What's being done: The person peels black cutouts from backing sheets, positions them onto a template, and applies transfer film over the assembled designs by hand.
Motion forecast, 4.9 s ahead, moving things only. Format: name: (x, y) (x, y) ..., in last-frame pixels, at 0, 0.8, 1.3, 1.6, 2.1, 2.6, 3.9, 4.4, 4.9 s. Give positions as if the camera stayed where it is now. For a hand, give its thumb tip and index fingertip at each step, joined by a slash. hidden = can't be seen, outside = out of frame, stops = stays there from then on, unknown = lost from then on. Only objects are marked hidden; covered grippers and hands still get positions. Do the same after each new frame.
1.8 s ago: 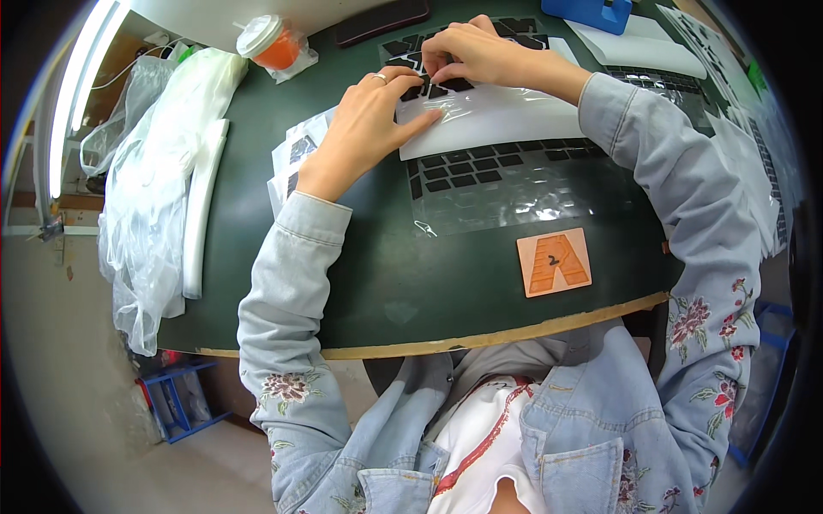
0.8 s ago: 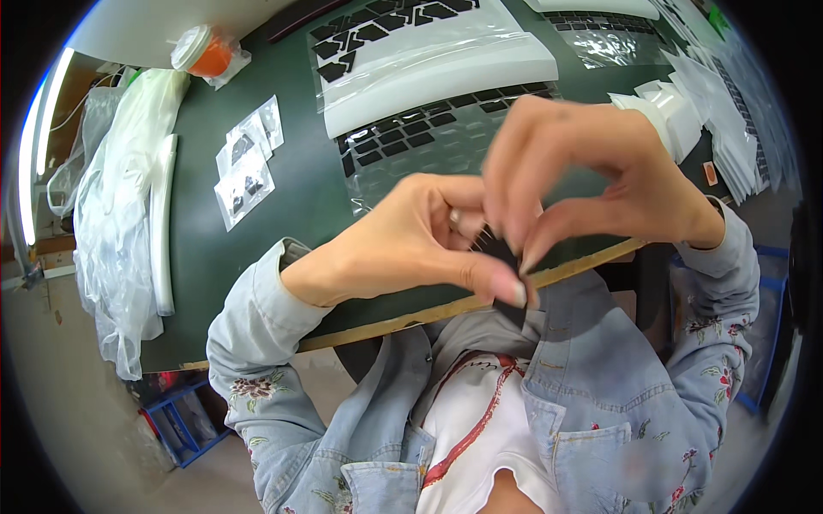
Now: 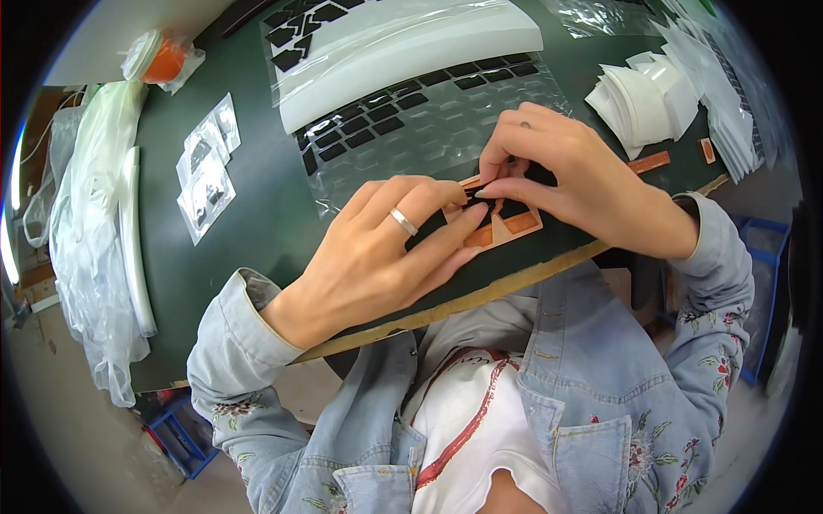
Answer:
small black rectangular cutout: (387, 126) (387, 126) (387, 126) (387, 126) (388, 127) (384, 126) (476, 237) stops
left hand: (450, 250)/(480, 211) (459, 296)/(478, 217) (456, 290)/(460, 233) (466, 294)/(476, 230) (471, 316)/(501, 224) (434, 266)/(439, 204) (438, 295)/(460, 252) (448, 328)/(472, 243) (446, 329)/(474, 248)
right hand: (502, 191)/(499, 171) (537, 275)/(521, 210) (527, 250)/(509, 222) (531, 231)/(488, 185) (407, 121)/(403, 109) (414, 122)/(410, 110) (604, 46)/(606, 26) (646, 0)/outside (650, 8)/(655, 8)

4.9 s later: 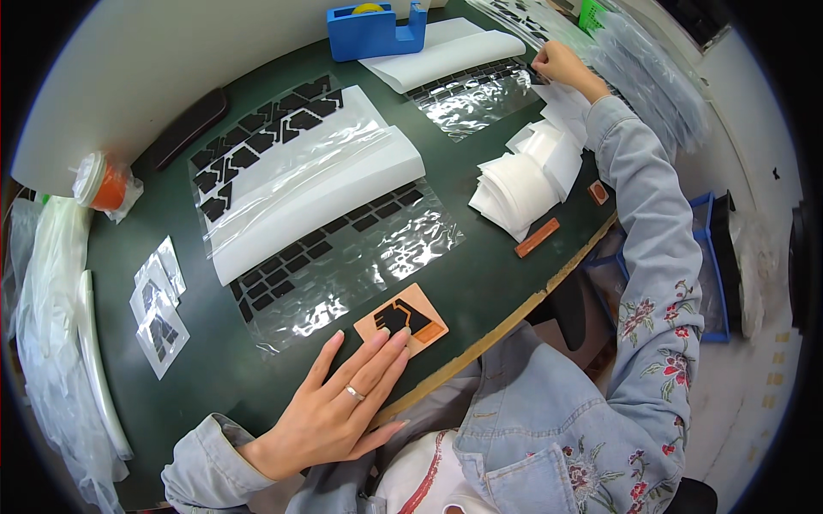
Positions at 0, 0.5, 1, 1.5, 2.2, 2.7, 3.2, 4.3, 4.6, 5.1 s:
small black rectangular cutout: (534, 69) (507, 141) (422, 331) (428, 325) stops
clear transfer film: hidden hidden hidden hidden (546, 158) (526, 163) (471, 394) (433, 397) (502, 413) (451, 352)
white backing paper: hidden hidden hidden hidden (546, 158) (525, 163) (471, 393) (431, 401) (511, 436) hidden
left hand: (395, 423)/(399, 354) (388, 409)/(387, 343) (396, 414)/(395, 353) (403, 422)/(402, 342) (417, 413)/(417, 337) (458, 457)/(483, 417) (444, 404)/(478, 371) (436, 409)/(433, 381) (465, 471)/(473, 429) (267, 496)/(268, 506)
right hand: (529, 67)/(534, 65) (462, 310)/(451, 305) (447, 322)/(440, 310) (468, 335)/(460, 323) (567, 169)/(565, 139) (538, 202)/(519, 180) (515, 420)/(513, 397) (441, 366)/(432, 369) (468, 419)/(476, 389) (463, 339)/(469, 316)

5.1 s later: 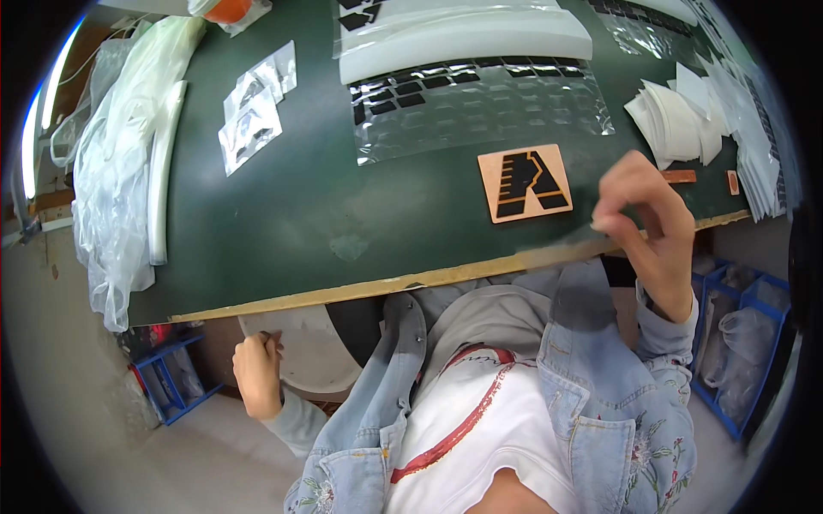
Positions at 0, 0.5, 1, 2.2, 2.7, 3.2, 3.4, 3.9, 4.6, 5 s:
clear transfer film: (566, 242) (530, 194) (532, 190) (529, 177) stops
transfer film with white backing: (693, 90) (693, 90) (693, 90) (690, 100) (685, 98) (600, 224) (607, 209) (574, 220) (609, 229) (522, 219)
left hand: (287, 331)/(283, 343) (496, 218)/(490, 220) (484, 180)/(473, 196) (560, 269)/(565, 174) (551, 252)/(564, 171) (604, 293)/(581, 135) (569, 252)/(577, 169) (560, 259)/(553, 168) (554, 278)/(494, 217) (520, 219)/(473, 188)
right hand: (586, 231)/(602, 210) (550, 165)/(554, 151) (542, 161)/(558, 117) (697, 121)/(690, 85) (690, 106)/(684, 79) (617, 250)/(618, 214) (608, 194)/(634, 125) (581, 168)/(591, 122) (604, 254)/(638, 180) (616, 204)/(638, 135)

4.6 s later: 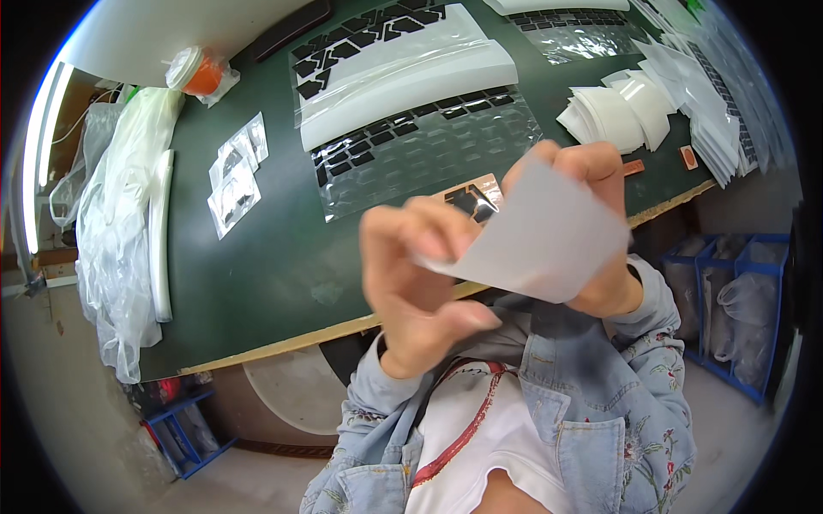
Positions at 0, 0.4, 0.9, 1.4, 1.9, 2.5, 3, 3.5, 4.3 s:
transfer film with white backing: (540, 238) (465, 245) (451, 244) (430, 254) (423, 233) (428, 231) (427, 233) (425, 234) (432, 226)
left hand: (482, 293)/(425, 251) (460, 247)/(416, 228) (444, 242)/(403, 183) (404, 232)/(340, 183) (404, 220)/(352, 157) (408, 219)/(369, 155) (405, 218)/(369, 151) (397, 218)/(379, 156) (419, 218)/(409, 232)
right hand: (526, 263)/(553, 187) (545, 214)/(556, 143) (513, 266)/(532, 205) (509, 200)/(518, 171) (498, 198)/(504, 134) (501, 195)/(512, 131) (434, 303)/(441, 194) (503, 332)/(483, 263) (502, 195)/(517, 195)

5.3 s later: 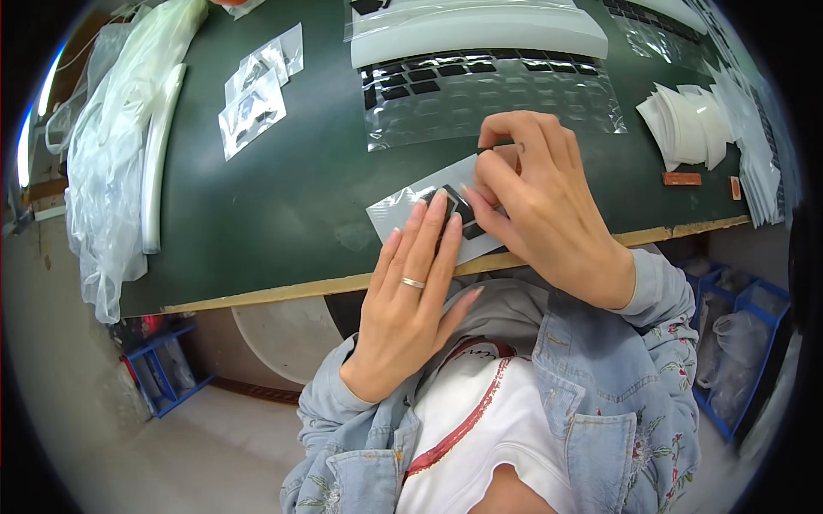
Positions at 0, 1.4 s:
large black notched cutout: (453, 209) (252, 115)
clear transfer film: (455, 212) (252, 115)
transfer film with white backing: (437, 212) (252, 118)
left hand: (455, 287)/(446, 216) (233, 123)/(239, 109)
right hand: (481, 194)/(496, 187) (661, 185)/(646, 172)

